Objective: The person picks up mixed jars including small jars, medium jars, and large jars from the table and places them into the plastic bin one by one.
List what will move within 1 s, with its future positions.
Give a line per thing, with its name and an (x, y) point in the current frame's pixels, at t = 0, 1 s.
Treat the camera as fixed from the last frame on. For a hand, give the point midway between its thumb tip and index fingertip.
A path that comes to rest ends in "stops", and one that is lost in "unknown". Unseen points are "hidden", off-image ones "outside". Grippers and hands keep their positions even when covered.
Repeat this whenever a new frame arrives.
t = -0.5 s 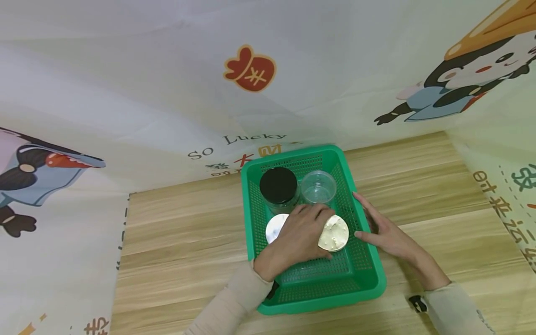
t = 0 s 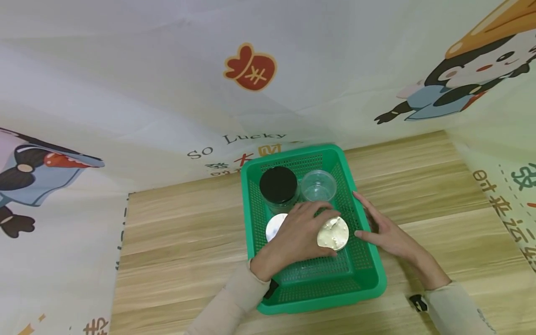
left hand: (327, 230) (320, 219)

